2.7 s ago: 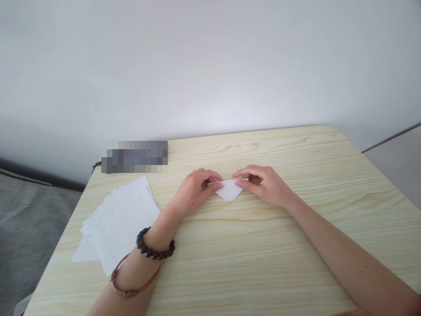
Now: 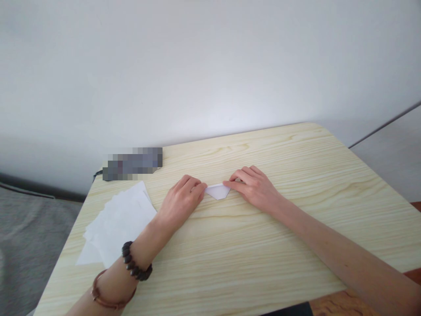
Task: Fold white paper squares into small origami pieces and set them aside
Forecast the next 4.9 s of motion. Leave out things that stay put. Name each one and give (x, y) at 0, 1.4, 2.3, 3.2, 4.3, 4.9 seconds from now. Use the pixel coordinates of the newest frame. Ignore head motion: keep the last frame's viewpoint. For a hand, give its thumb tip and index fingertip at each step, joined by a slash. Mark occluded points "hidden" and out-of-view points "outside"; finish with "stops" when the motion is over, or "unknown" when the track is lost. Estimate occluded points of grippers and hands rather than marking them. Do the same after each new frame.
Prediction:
folded white origami paper: (218, 190) (222, 193) (225, 192) (228, 193) (225, 193) (225, 195)
left hand: (203, 190)/(206, 188) (218, 187)/(215, 187) (221, 187)/(224, 187) (216, 192)/(220, 193) (216, 189)/(219, 192) (218, 192)/(220, 192)
right hand: (231, 185)/(224, 184) (232, 187)/(228, 186) (233, 185)/(236, 185) (233, 186)/(236, 190) (240, 186)/(242, 198) (237, 187)/(243, 198)

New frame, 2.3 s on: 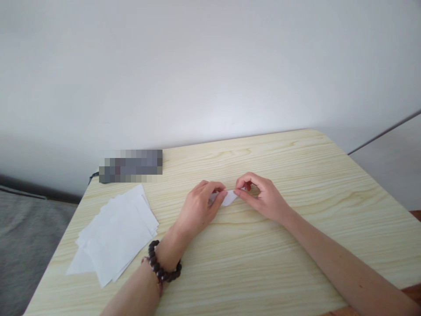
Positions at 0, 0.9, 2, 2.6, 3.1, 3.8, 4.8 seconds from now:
folded white origami paper: (228, 197) (231, 199) (227, 199) (227, 201) (228, 197) (224, 194) (218, 195)
left hand: (224, 193)/(226, 192) (218, 198)/(222, 199) (218, 194)/(221, 198) (220, 198)/(222, 198) (224, 208)/(228, 189) (225, 201)/(222, 207) (222, 203)/(224, 196)
right hand: (236, 190)/(239, 191) (236, 192)/(238, 196) (244, 193)/(245, 205) (241, 193)/(245, 205) (243, 186)/(251, 200) (239, 196)/(248, 208) (238, 191)/(232, 191)

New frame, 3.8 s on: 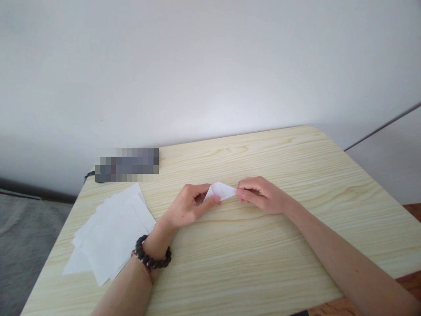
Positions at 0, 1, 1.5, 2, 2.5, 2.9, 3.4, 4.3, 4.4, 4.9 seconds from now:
folded white origami paper: (220, 191) (215, 193) (215, 193) (215, 194) (216, 193) (215, 193) (216, 193) (213, 197) (213, 197) (209, 197)
left hand: (222, 198)/(219, 205) (219, 200)/(221, 194) (222, 199)/(224, 192) (217, 195)/(225, 189) (219, 194)/(225, 190) (220, 193)/(224, 190) (220, 193)/(225, 189) (225, 195)/(227, 191) (225, 196)/(226, 191) (224, 198)/(225, 201)
right hand: (235, 193)/(245, 205) (234, 188)/(229, 189) (236, 188)/(231, 188) (233, 188)/(230, 187) (232, 190)/(229, 191) (232, 189)/(233, 191) (234, 188)/(231, 191) (232, 191)/(233, 193) (232, 192)/(234, 193) (234, 197)/(228, 197)

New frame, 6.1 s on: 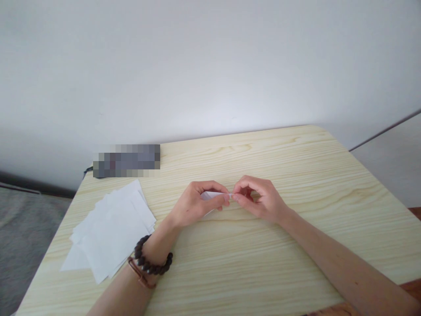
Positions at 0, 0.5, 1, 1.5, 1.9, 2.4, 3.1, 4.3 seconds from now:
folded white origami paper: (211, 197) (210, 213) (207, 214) (212, 202) (213, 201) (227, 179) (238, 184) (238, 190)
left hand: (231, 197)/(230, 200) (229, 197)/(226, 209) (229, 198)/(226, 208) (229, 200)/(228, 206) (230, 201)/(230, 205) (224, 184)/(220, 183) (223, 188)/(214, 185) (223, 187)/(220, 186)
right hand: (233, 197)/(235, 199) (235, 200)/(229, 201) (232, 202)/(229, 202) (233, 202)/(236, 207) (234, 202)/(238, 209) (246, 182)/(245, 187) (240, 190)/(241, 187) (237, 194)/(228, 187)

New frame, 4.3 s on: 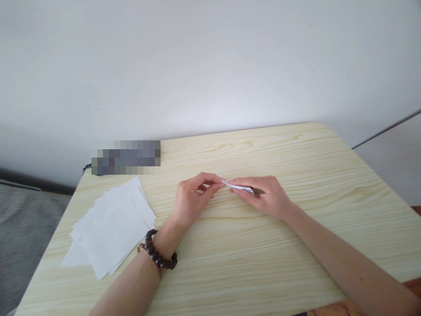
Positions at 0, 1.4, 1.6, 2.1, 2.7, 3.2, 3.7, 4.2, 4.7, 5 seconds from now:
folded white origami paper: (239, 187) (241, 187) (241, 184) (241, 186) (242, 185) (241, 183) (242, 185) (239, 176) (235, 182) (232, 185)
left hand: (224, 185)/(221, 184) (225, 186)/(223, 188) (224, 184)/(222, 185) (226, 186)/(227, 191) (223, 187)/(223, 196) (222, 184)/(224, 191) (225, 189)/(225, 193) (226, 182)/(222, 186) (224, 184)/(221, 190) (223, 186)/(225, 193)
right hand: (238, 192)/(229, 184) (237, 195)/(230, 185) (237, 193)/(232, 184) (239, 194)/(231, 186) (238, 192)/(231, 184) (238, 191)/(231, 184) (237, 192)/(231, 184) (240, 182)/(238, 183) (239, 181)/(235, 172) (240, 181)/(236, 179)

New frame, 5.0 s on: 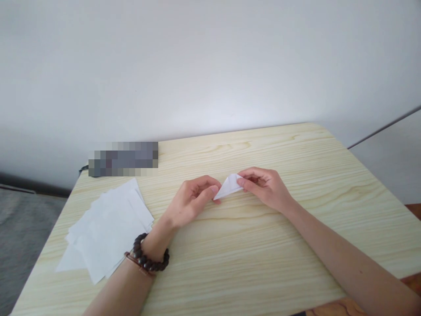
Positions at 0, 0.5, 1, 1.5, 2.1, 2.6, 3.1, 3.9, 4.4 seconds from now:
folded white origami paper: (230, 185) (230, 194) (227, 197) (228, 200) (236, 177) (229, 172) (227, 177) (222, 181) (220, 181)
left hand: (221, 187)/(223, 194) (227, 192)/(226, 189) (226, 189)/(226, 195) (226, 190)/(227, 197) (223, 188)/(224, 198) (218, 185)/(221, 195) (216, 185)/(212, 202) (223, 185)/(221, 173) (222, 183)/(223, 174)
right hand: (237, 181)/(234, 180) (235, 187)/(235, 191) (233, 190)/(233, 195) (233, 192)/(234, 196) (243, 171)/(241, 176) (243, 169)/(242, 183) (241, 177)/(236, 178) (231, 194)/(231, 186) (233, 193)/(237, 193)

